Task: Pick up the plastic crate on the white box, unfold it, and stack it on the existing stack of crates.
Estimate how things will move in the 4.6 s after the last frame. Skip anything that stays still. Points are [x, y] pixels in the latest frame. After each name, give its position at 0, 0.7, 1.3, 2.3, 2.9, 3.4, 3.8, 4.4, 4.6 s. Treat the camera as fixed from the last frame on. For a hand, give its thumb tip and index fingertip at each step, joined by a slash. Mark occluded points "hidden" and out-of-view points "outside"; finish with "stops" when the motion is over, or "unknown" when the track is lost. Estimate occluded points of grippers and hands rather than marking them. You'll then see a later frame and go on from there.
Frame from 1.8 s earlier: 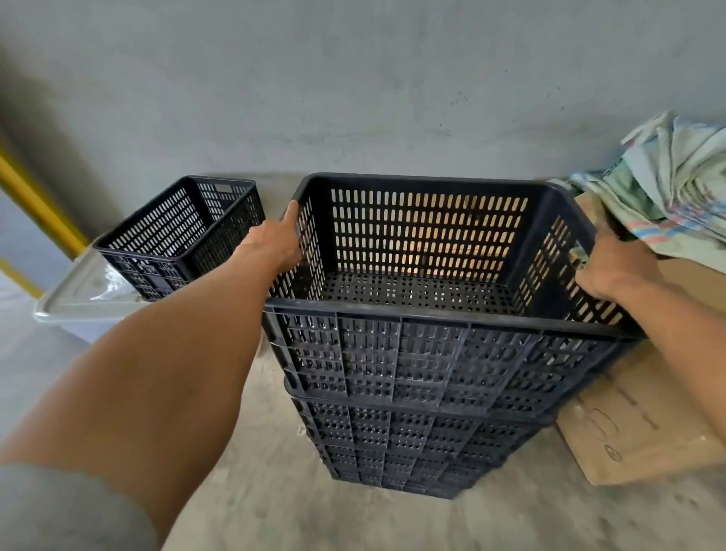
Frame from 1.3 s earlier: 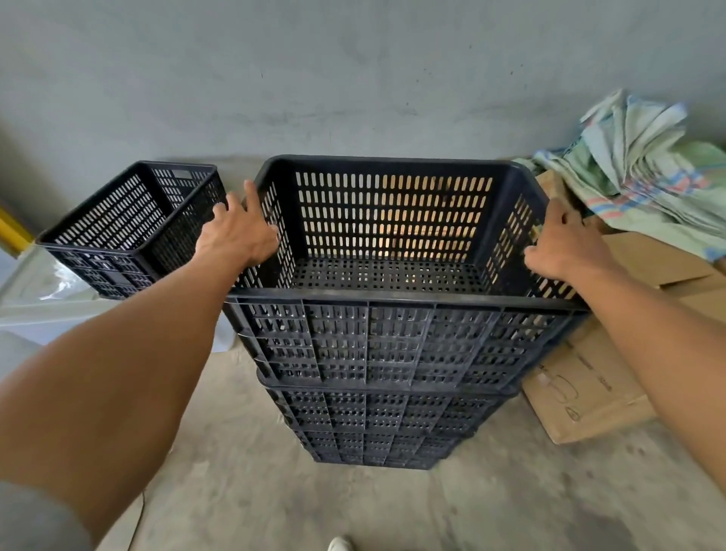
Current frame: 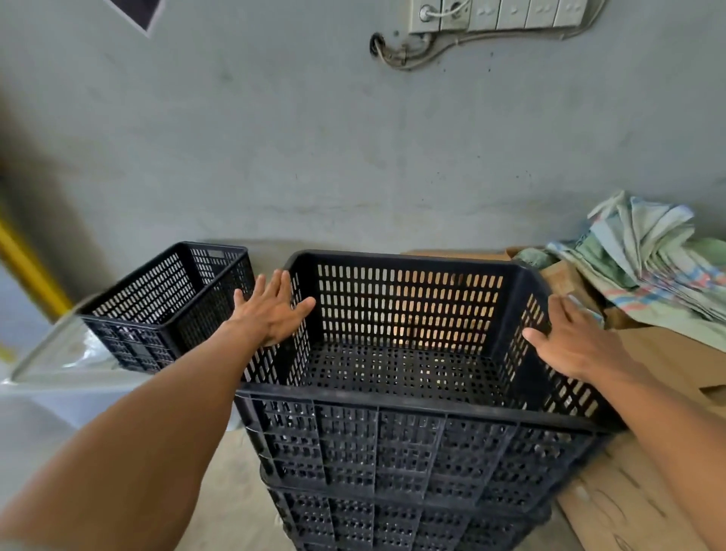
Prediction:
black perforated plastic crate: [170, 304] [170, 304] [170, 304] [170, 304] [170, 304] [182, 293] [180, 290] [140, 271] [128, 269]
left hand: [313, 298]/[285, 269] [106, 285]/[73, 272] [24, 260]/[0, 255] [111, 265]/[86, 272] [129, 301]/[101, 304] [128, 326]/[107, 310] [119, 328]/[98, 312] [42, 302]/[23, 282] [21, 294]/[2, 271]
right hand: [524, 327]/[552, 294] [223, 247]/[254, 220] [108, 251]/[143, 235] [154, 245]/[166, 241] [201, 253]/[199, 243] [225, 253]/[205, 246] [211, 249]/[200, 240] [187, 224]/[172, 212] [187, 225]/[173, 209]

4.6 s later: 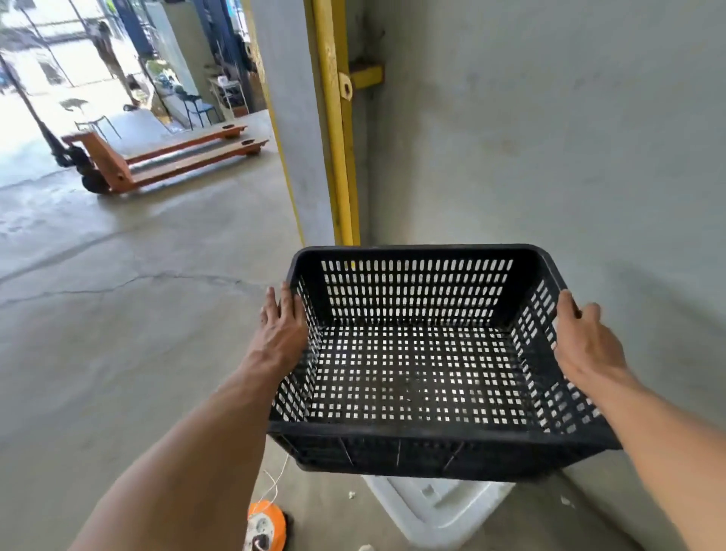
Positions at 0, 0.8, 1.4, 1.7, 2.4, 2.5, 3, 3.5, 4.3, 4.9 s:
black perforated plastic crate: [425, 364] [394, 547] hidden hidden hidden hidden hidden hidden hidden hidden
left hand: [293, 332]/[291, 287] [161, 359]/[189, 286] unknown

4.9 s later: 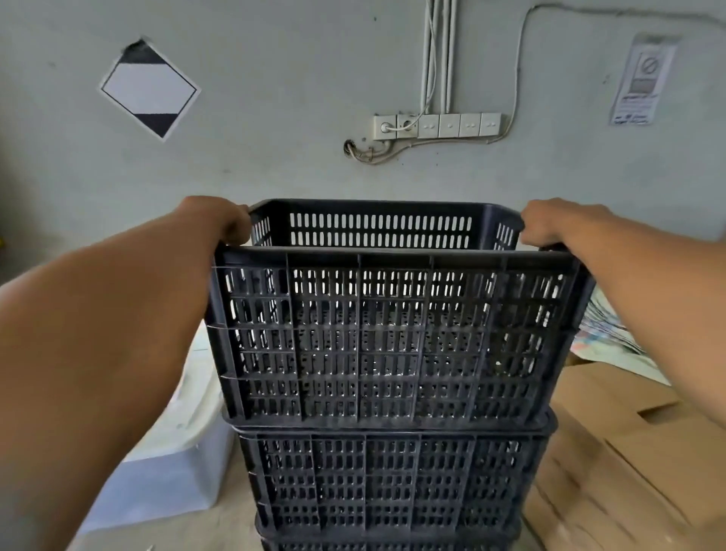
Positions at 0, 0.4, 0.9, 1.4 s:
left hand: [231, 237]/[242, 216] [238, 237]/[243, 218] [251, 235]/[241, 215] [261, 233]/[248, 219]
right hand: [524, 237]/[529, 230] [525, 235]/[528, 227] [518, 232]/[519, 224] [498, 222]/[510, 208]

